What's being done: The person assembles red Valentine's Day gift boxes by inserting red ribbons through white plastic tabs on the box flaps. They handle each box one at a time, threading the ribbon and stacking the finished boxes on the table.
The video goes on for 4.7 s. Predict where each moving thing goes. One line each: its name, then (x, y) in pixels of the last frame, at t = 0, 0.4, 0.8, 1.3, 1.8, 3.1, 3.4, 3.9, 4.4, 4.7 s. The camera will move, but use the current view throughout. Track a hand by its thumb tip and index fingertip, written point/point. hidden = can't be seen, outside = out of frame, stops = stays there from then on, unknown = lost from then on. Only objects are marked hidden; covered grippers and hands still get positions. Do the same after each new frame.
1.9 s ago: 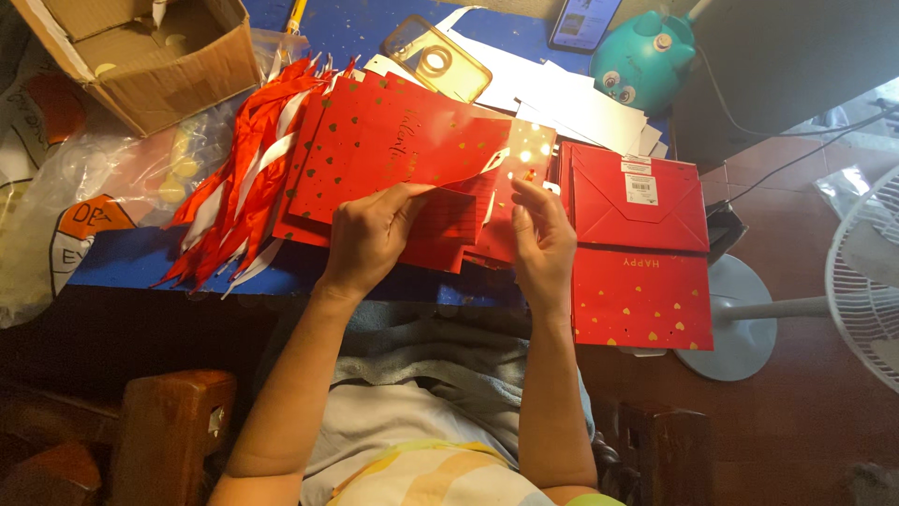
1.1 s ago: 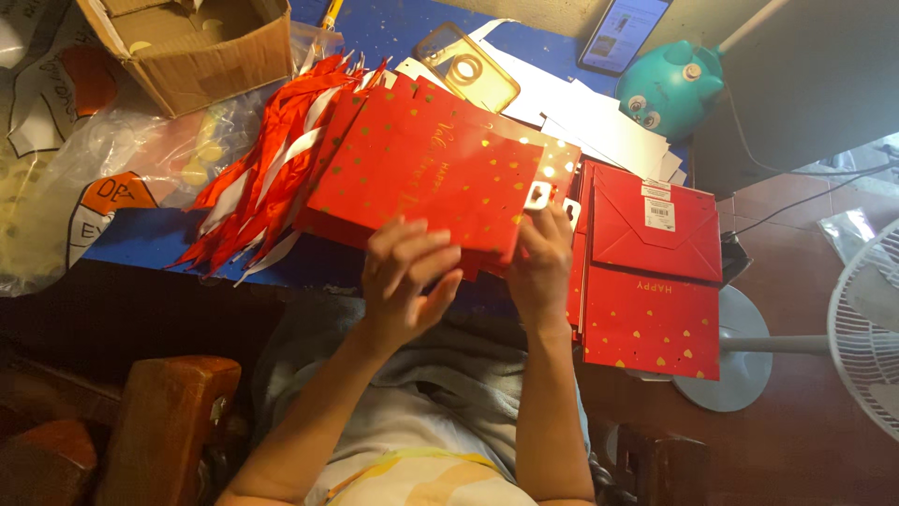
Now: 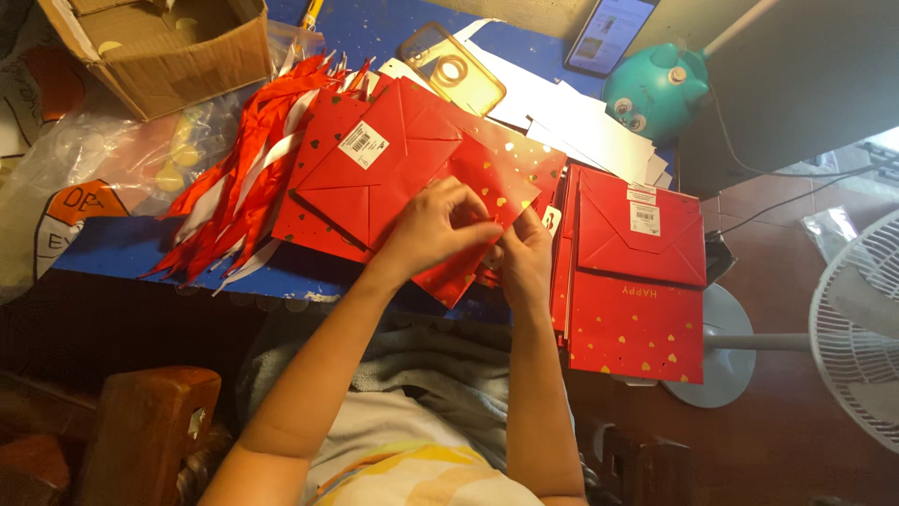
red ribbon: (485, 232) (479, 217) (488, 204) (482, 213) (474, 209) (481, 215) (475, 212) (479, 207) (469, 203) (477, 206)
left hand: (494, 227)/(477, 218) (488, 224)/(473, 219) (498, 213)/(484, 204) (489, 208)/(481, 210) (475, 200)/(474, 203) (488, 213)/(486, 207) (479, 205)/(476, 207) (488, 211)/(488, 204) stops
right hand: (502, 214)/(497, 198) (492, 217)/(492, 197) (495, 213)/(490, 200) (494, 215)/(492, 196) (492, 215)/(491, 222) (500, 213)/(491, 210) (499, 215)/(489, 217) (501, 216)/(491, 216) (506, 217)/(498, 220) (508, 216)/(501, 216)

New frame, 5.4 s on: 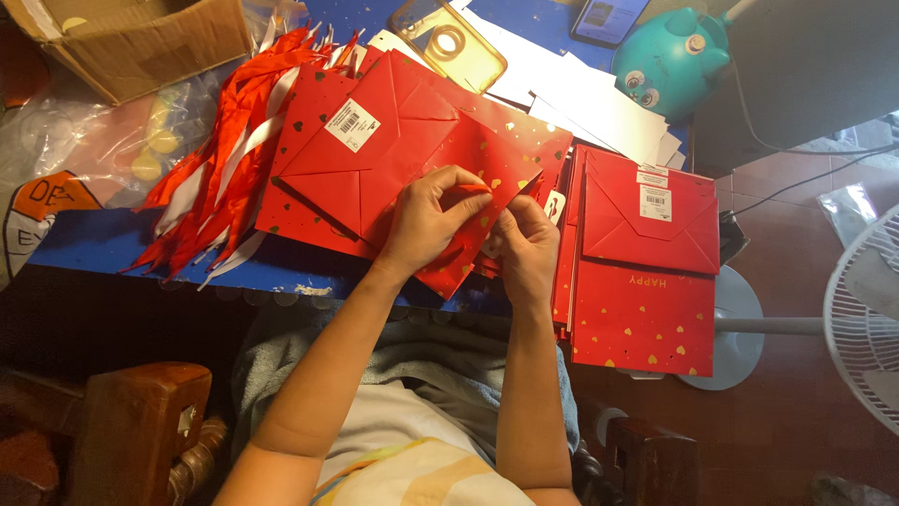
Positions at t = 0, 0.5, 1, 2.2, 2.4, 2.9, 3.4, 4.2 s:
red gift bag with gold hearts: (407, 166) (407, 166) (411, 165) (416, 152) (418, 150) (410, 139) stops
red ribbon: (471, 188) (466, 185) (428, 246) (366, 179) (346, 184) (353, 172) (350, 172) (357, 179)
left hand: (488, 197)/(484, 189) (482, 192)/(477, 189) (427, 177)/(426, 180) (471, 202)/(461, 191) (462, 194)/(458, 185) (486, 223)/(458, 185) (470, 214)/(460, 195) (469, 212)/(465, 205)
right hand: (503, 206)/(497, 209) (501, 207)/(496, 208) (502, 197)/(497, 187) (490, 199)/(492, 191) (493, 204)/(491, 196) (479, 208)/(479, 195) (483, 216)/(483, 205) (506, 218)/(507, 212)

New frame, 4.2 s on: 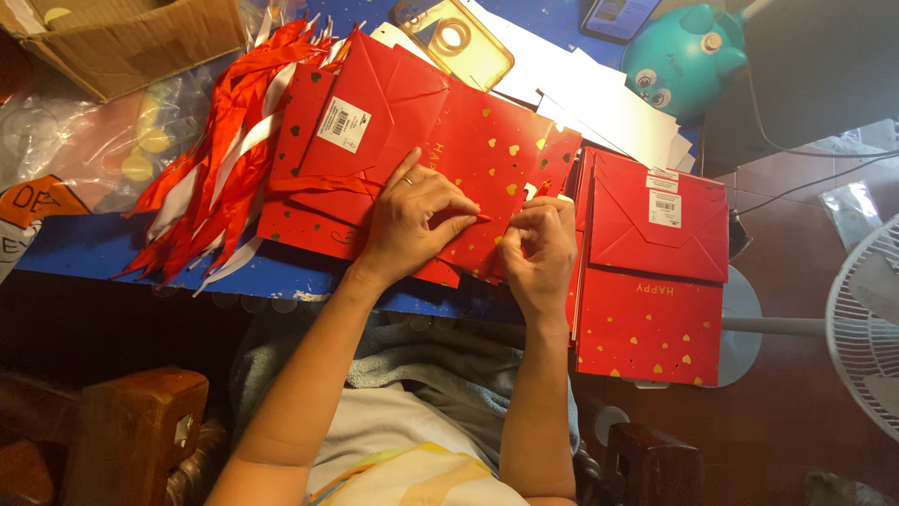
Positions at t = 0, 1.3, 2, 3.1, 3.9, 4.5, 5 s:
red ribbon: (358, 186) (362, 186) (367, 187) (375, 189) (480, 218) (510, 223) (485, 218)
right hand: (512, 226)/(514, 221) (511, 227)/(513, 213) (518, 233)/(519, 214) (530, 224)/(531, 217) (508, 228)/(506, 220) (550, 241)/(566, 213) (501, 232)/(506, 217)

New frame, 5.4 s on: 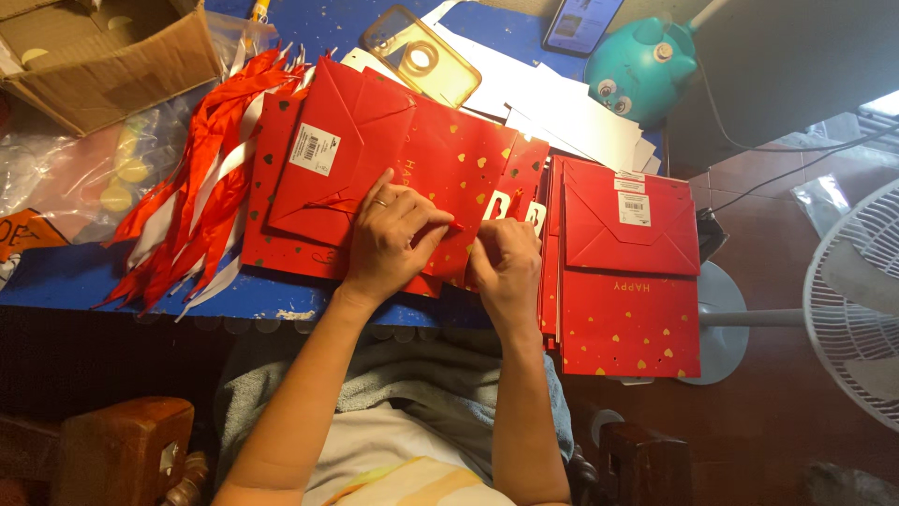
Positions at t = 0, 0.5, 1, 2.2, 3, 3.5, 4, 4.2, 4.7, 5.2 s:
right hand: (472, 240)/(475, 232) (480, 241)/(485, 221) (482, 241)/(487, 243) (484, 236)/(489, 226) (491, 229)/(499, 217) (481, 232)/(484, 225) (494, 227)/(499, 231) (498, 229)/(503, 219) (480, 233)/(482, 228) (491, 231)/(495, 233)

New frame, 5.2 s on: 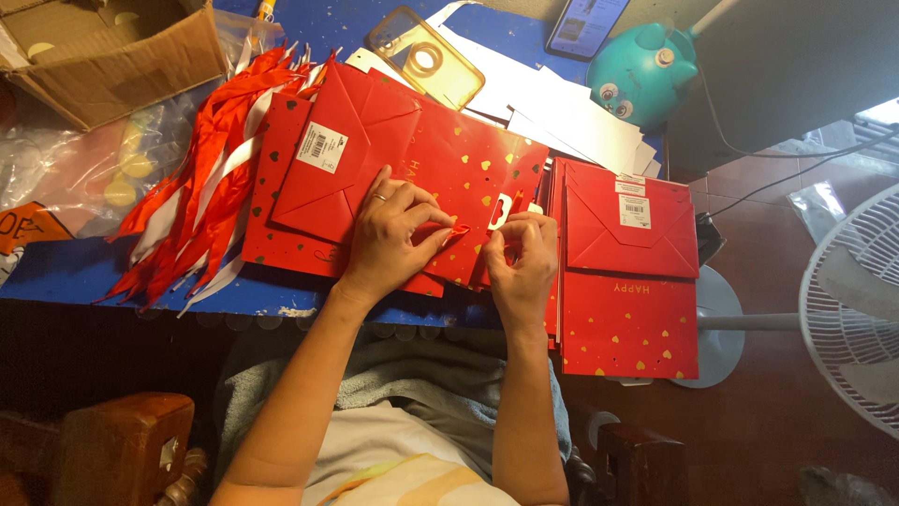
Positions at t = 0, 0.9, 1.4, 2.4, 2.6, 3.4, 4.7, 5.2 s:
red gift bag with gold hearts: (393, 173) (393, 172) (394, 174) (393, 177) (384, 173) (344, 181) (390, 184) (388, 187)
red ribbon: (462, 231) (508, 260) (515, 262) (528, 227) (528, 230) (250, 47) hidden hidden
left hand: (451, 233)/(446, 223) (463, 226)/(452, 218) (465, 224)/(454, 218) (467, 222)/(457, 209) (467, 211)/(455, 202) (136, 198)/(129, 170) (406, 198)/(364, 144) (403, 198)/(376, 143)
right hand: (495, 232)/(499, 234) (494, 241)/(496, 240) (501, 238)/(504, 243) (534, 229)/(534, 230) (569, 207)/(569, 210) (225, 8)/outside (407, 165)/(417, 162) (398, 177)/(406, 172)

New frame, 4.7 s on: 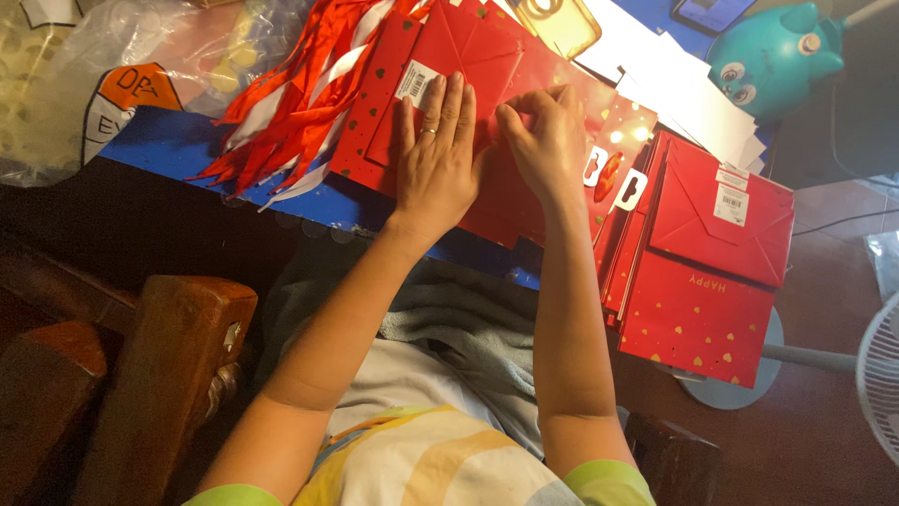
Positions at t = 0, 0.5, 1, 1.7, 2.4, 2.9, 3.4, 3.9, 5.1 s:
red gift bag with gold hearts: (485, 126) (481, 130) (489, 136) (489, 136) (491, 119) (489, 123) (488, 126) (486, 123) (486, 88)
small translucent round sticker backing: hidden hidden (443, 270) (539, 308) hidden hidden hidden hidden hidden
left hand: (494, 146)/(466, 79) (492, 145)/(480, 81) (413, 185)/(420, 169) (499, 302)/(519, 285) (565, 108)/(568, 65) (562, 115)/(558, 57) (560, 114)/(556, 55) (559, 115)/(558, 57) (514, 139)/(505, 147)
right hand: (502, 112)/(511, 111) (493, 122)/(501, 118) (475, 277)/(455, 273) (561, 339)/(544, 318) (643, 29)/(632, 21) outside outside outside (507, 192)/(501, 189)

